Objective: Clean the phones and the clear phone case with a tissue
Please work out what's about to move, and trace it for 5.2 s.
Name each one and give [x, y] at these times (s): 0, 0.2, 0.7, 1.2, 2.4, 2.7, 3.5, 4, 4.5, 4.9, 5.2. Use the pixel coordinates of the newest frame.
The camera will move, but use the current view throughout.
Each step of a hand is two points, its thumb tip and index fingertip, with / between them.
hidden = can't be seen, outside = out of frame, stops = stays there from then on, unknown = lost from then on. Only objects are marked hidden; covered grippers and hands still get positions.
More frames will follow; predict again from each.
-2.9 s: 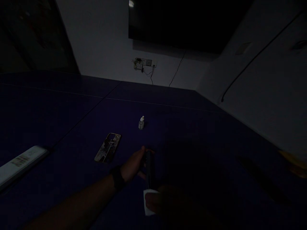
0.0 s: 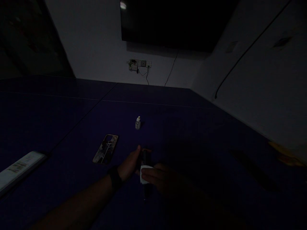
dark smartphone: [148, 174] [148, 174] [147, 173] [148, 175] [149, 172] [156, 160] [149, 171] [152, 169] [152, 170] [153, 170] [151, 174]
folded white tissue: [145, 174] [146, 153] [145, 193] [147, 154] [153, 168] [168, 151] [155, 172] [162, 161] [157, 167] [162, 162] [158, 167]
right hand: [152, 182]/[140, 178] [154, 161]/[140, 154] [150, 205]/[138, 202] [154, 163]/[141, 154] [145, 190]/[143, 164] [153, 175]/[157, 144] [160, 187]/[150, 182] [150, 185]/[153, 153] [155, 185]/[151, 170] [151, 191]/[152, 155] [154, 186]/[152, 171]

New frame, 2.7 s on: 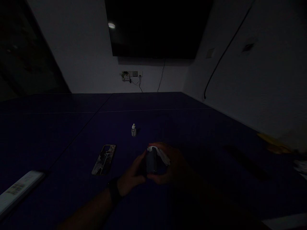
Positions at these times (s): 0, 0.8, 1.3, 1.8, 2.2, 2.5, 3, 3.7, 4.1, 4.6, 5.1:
dark smartphone: [151, 163] [146, 176] [149, 173] [149, 174] [150, 174] [148, 178] [150, 174] stops
folded white tissue: [159, 153] [151, 175] [157, 163] [152, 170] [156, 164] [153, 169] [155, 156] [149, 167] [153, 157] [149, 177] [146, 195]
left hand: [146, 179]/[149, 155] [156, 192]/[154, 167] [155, 191]/[154, 163] unknown
right hand: [148, 178]/[149, 148] [156, 189]/[146, 185] [147, 188]/[148, 157] [152, 188]/[147, 173] [148, 195]/[147, 159] [150, 189]/[147, 174] [152, 162]/[148, 150] [158, 181]/[144, 174] [157, 166]/[147, 154] [158, 189]/[143, 180] [151, 215]/[140, 207]

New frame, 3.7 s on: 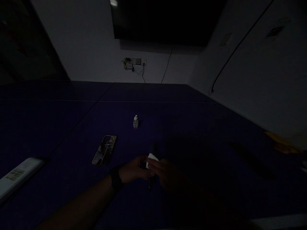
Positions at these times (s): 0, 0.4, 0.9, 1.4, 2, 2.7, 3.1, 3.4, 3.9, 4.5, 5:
dark smartphone: [152, 167] [152, 167] [152, 167] [152, 168] [152, 173] [150, 172] [150, 174] [152, 174] [150, 172] [152, 173] [153, 172]
folded white tissue: [152, 160] [156, 151] [151, 171] [147, 188] [152, 155] [145, 191] [149, 166] [151, 152] [146, 194] [152, 149] [148, 195]
left hand: [156, 175]/[155, 168] [156, 177]/[155, 167] [147, 151]/[154, 167] [150, 156]/[152, 159] [144, 149]/[154, 162] [143, 149]/[155, 161] [146, 150]/[155, 160] [147, 151]/[155, 160] [147, 152]/[151, 160] [149, 156]/[151, 158] [150, 157]/[152, 159]
right hand: [160, 175]/[146, 167] [160, 160]/[150, 148] [160, 183]/[145, 174] [152, 207]/[141, 199] [160, 164]/[147, 156] [152, 208]/[138, 201] [155, 177]/[143, 172] [157, 159]/[144, 151] [150, 210]/[141, 208] [158, 157]/[145, 149] [152, 214]/[142, 209]

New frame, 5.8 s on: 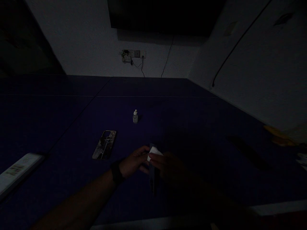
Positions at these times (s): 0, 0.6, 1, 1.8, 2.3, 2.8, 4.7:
dark smartphone: [153, 169] [152, 158] [152, 160] [153, 160] [153, 163] hidden [153, 167]
folded white tissue: [154, 154] [150, 166] [153, 158] [164, 145] [161, 149] [156, 165] [158, 162]
left hand: [152, 155]/[152, 155] [150, 151]/[149, 155] [150, 152]/[153, 158] [160, 183]/[156, 153] [159, 184]/[157, 156] unknown
right hand: [160, 172]/[149, 162] [153, 183]/[143, 176] [152, 175]/[144, 158] [161, 165]/[155, 136] [162, 151]/[151, 145] [165, 177]/[151, 165] [164, 173]/[152, 161]

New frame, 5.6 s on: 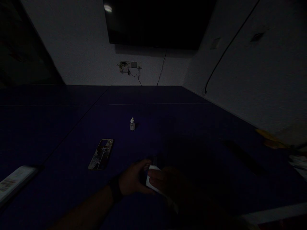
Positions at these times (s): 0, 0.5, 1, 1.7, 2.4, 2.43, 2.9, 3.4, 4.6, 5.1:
folded white tissue: [154, 179] [152, 159] [153, 169] [152, 159] [157, 154] [158, 156] [150, 174] [147, 190] [146, 198] [149, 172]
left hand: [155, 197]/[156, 168] [155, 196]/[155, 164] [158, 197]/[157, 177] [157, 181]/[154, 179] [158, 193]/[154, 181] [158, 193]/[155, 182] [149, 178]/[152, 169] [148, 159]/[148, 166] [146, 157]/[147, 167] [146, 157]/[150, 167]
right hand: [163, 194]/[148, 185] [158, 169]/[149, 156] [161, 184]/[149, 170] [160, 169]/[149, 160] [163, 166]/[154, 153] [163, 169]/[154, 157] [156, 186]/[143, 176] [154, 195]/[143, 190] [151, 205]/[141, 201] [158, 179]/[145, 174]

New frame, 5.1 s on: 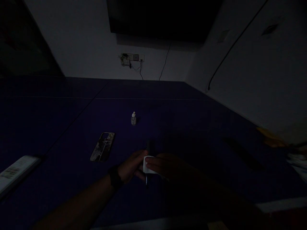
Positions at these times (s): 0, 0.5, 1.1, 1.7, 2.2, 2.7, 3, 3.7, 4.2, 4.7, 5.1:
folded white tissue: [150, 165] [147, 186] [147, 179] [150, 173] [149, 182] [147, 179] [146, 150] [146, 162] [146, 164] [146, 174] [145, 175]
right hand: [159, 171]/[146, 167] [156, 189]/[144, 184] [160, 188]/[147, 182] [160, 179]/[148, 172] [158, 182]/[147, 178] [154, 185]/[145, 182] [152, 161]/[143, 154] [154, 169]/[144, 165] [153, 174]/[144, 169] [151, 180]/[145, 177] [155, 184]/[143, 176]

